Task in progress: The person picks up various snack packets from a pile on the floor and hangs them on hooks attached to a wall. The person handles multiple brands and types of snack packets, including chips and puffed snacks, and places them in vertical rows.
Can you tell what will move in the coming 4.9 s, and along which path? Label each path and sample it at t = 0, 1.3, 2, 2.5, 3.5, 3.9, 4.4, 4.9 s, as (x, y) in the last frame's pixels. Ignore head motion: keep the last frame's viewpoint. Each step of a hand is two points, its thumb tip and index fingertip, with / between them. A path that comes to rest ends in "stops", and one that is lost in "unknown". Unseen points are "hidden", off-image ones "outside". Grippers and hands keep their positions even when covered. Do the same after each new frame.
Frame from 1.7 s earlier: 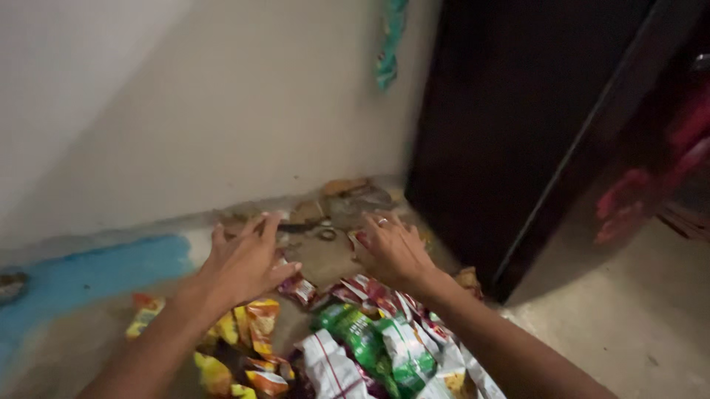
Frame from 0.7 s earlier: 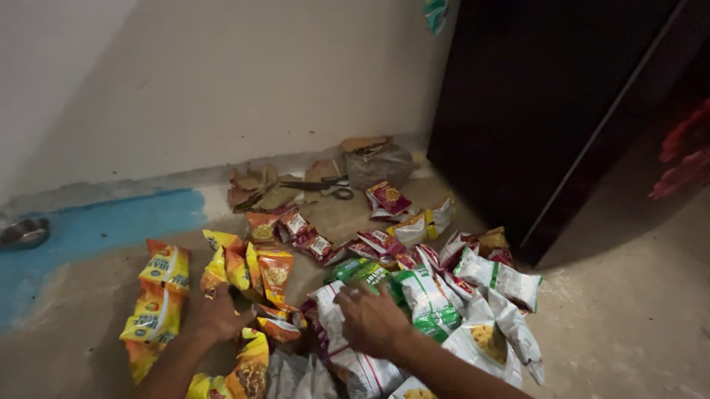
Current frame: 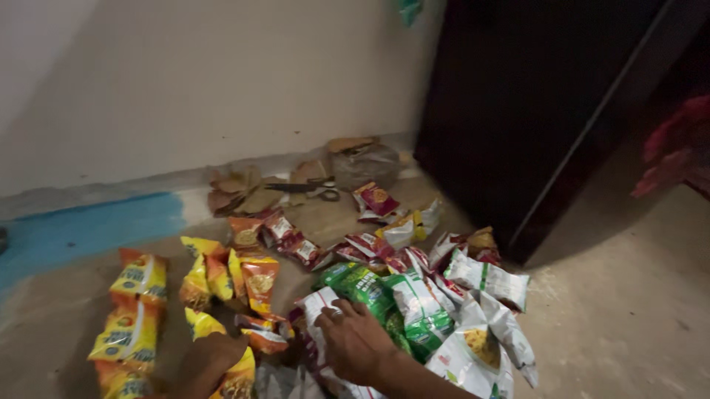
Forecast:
yellow Jhal Muri snack packet strip: (194, 338) (330, 314) (312, 297) (330, 311) (436, 82) outside hidden hidden
left hand: (244, 336)/(228, 348) (258, 243)/(257, 268) (267, 243)/(276, 239) (250, 223)/(277, 256) (328, 130)/(310, 122) (315, 15)/(296, 3) outside unknown
right hand: (332, 351)/(324, 328) (322, 258)/(321, 261) (351, 205)/(297, 243) (296, 292)/(290, 269) (354, 118)/(337, 138) outside/(333, 25) outside unknown

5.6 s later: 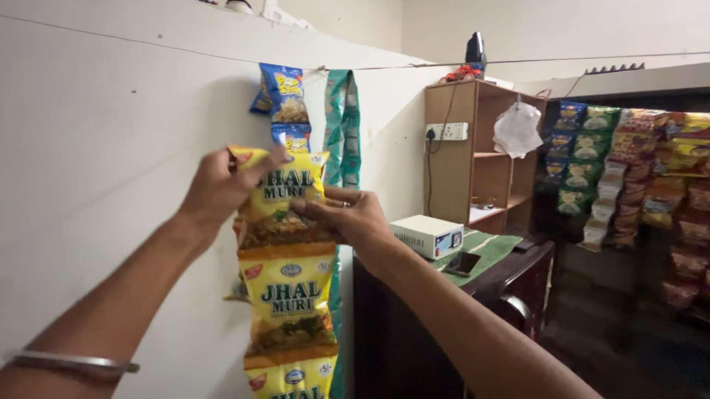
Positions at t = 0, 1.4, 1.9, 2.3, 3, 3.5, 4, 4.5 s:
yellow Jhal Muri snack packet strip: (288, 288) (311, 57) (346, 57) (363, 73) (373, 103) (369, 122) (364, 131) (358, 130)
left hand: (284, 157)/(270, 173) outside outside (378, 11)/(390, 19) (391, 63)/(392, 80) (387, 98)/(389, 106) (381, 111)/(377, 110) (375, 123)/(372, 123)
right hand: (297, 207)/(299, 202) (370, 72)/(377, 65) (413, 47)/(433, 20) (415, 82)/(418, 80) (402, 107)/(405, 115) (402, 113)/(413, 123) (403, 111)/(417, 104) (401, 112)/(416, 73)

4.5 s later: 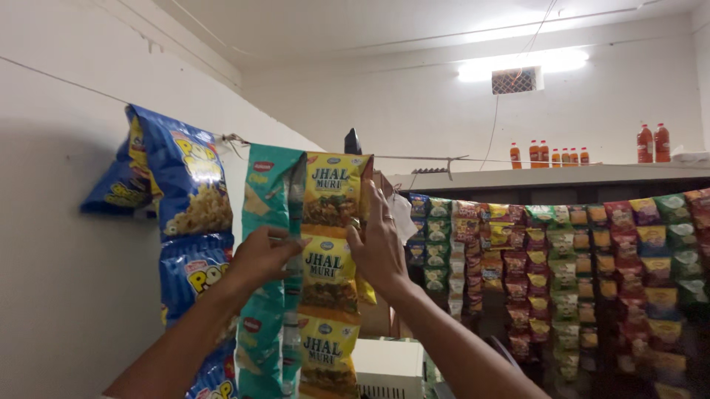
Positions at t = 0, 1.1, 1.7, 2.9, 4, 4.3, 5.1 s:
yellow Jhal Muri snack packet strip: (331, 279) outside stops
left hand: (304, 242)/(286, 237) (352, 275)/(314, 259) (367, 388)/(288, 359) unknown
right hand: (350, 230)/(372, 180) (415, 328)/(389, 260) outside/(408, 368) outside outside outside unknown

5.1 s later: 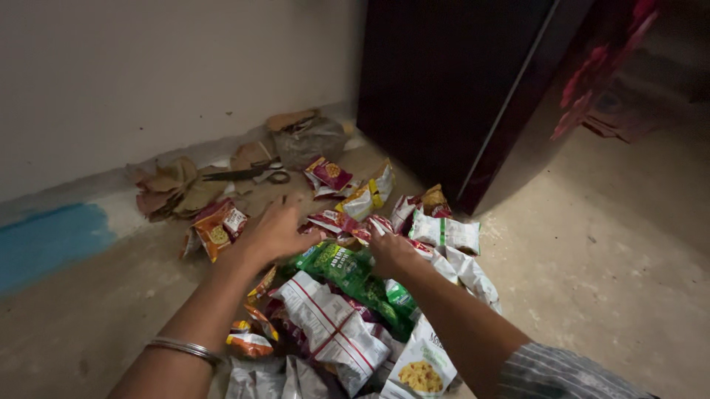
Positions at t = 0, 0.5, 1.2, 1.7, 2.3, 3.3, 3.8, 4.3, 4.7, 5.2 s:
green Hara Matar snack packet strip: (361, 279) (344, 231) (266, 107) (214, 10) outside hidden hidden hidden hidden hidden
left hand: (318, 239)/(297, 198) (304, 179)/(295, 168) outside unknown
right hand: (375, 265)/(375, 227) (334, 164)/(345, 138) outside unknown

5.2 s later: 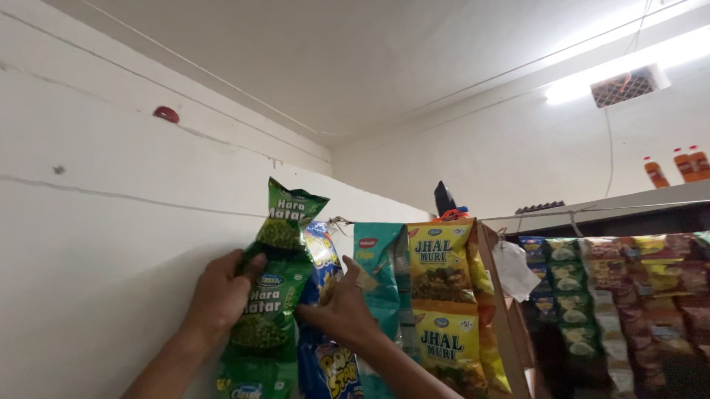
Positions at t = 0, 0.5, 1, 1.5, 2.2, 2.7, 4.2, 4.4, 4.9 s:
green Hara Matar snack packet strip: (271, 299) (314, 306) (304, 311) (337, 300) (317, 297) (340, 294) (555, 322) (559, 310) (601, 300)
left hand: (262, 257)/(268, 272) (302, 271)/(310, 279) (290, 247)/(300, 264) (317, 234)/(327, 262) (301, 248)/(301, 276) (327, 234)/(338, 263) (542, 211)/(520, 235) (535, 187)/(533, 212) (475, 166)/(485, 210)
right hand: (295, 310)/(348, 262) (344, 293)/(354, 245) (371, 302)/(374, 277) (418, 272)/(411, 262) (410, 229)/(414, 232) (453, 229)/(453, 214) (616, 263)/(631, 246) (579, 304)/(625, 291) (604, 186)/(604, 195)

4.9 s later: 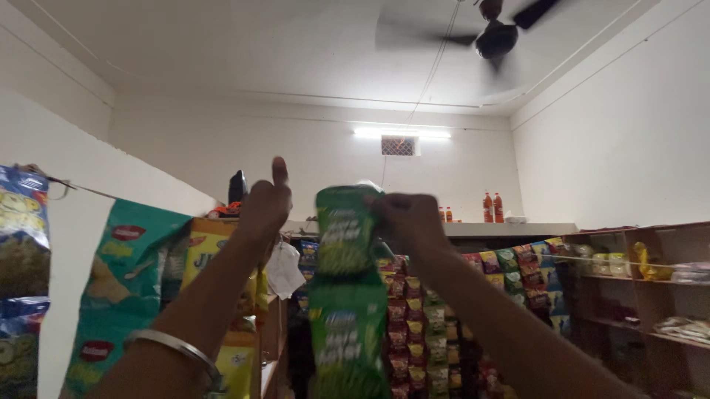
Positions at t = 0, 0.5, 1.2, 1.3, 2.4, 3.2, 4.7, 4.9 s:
green Hara Matar snack packet strip: (348, 294) (349, 318) (334, 337) (333, 337) outside stops
left hand: (281, 157)/(282, 203) (290, 196)/(279, 225) (296, 241)/(295, 241) (292, 242)/(296, 238) (254, 315)/(232, 300) outside unknown
right hand: (370, 201)/(369, 209) (363, 232)/(387, 244) (350, 254)/(353, 251) (349, 251)/(353, 249) (280, 311)/(268, 284) outside unknown

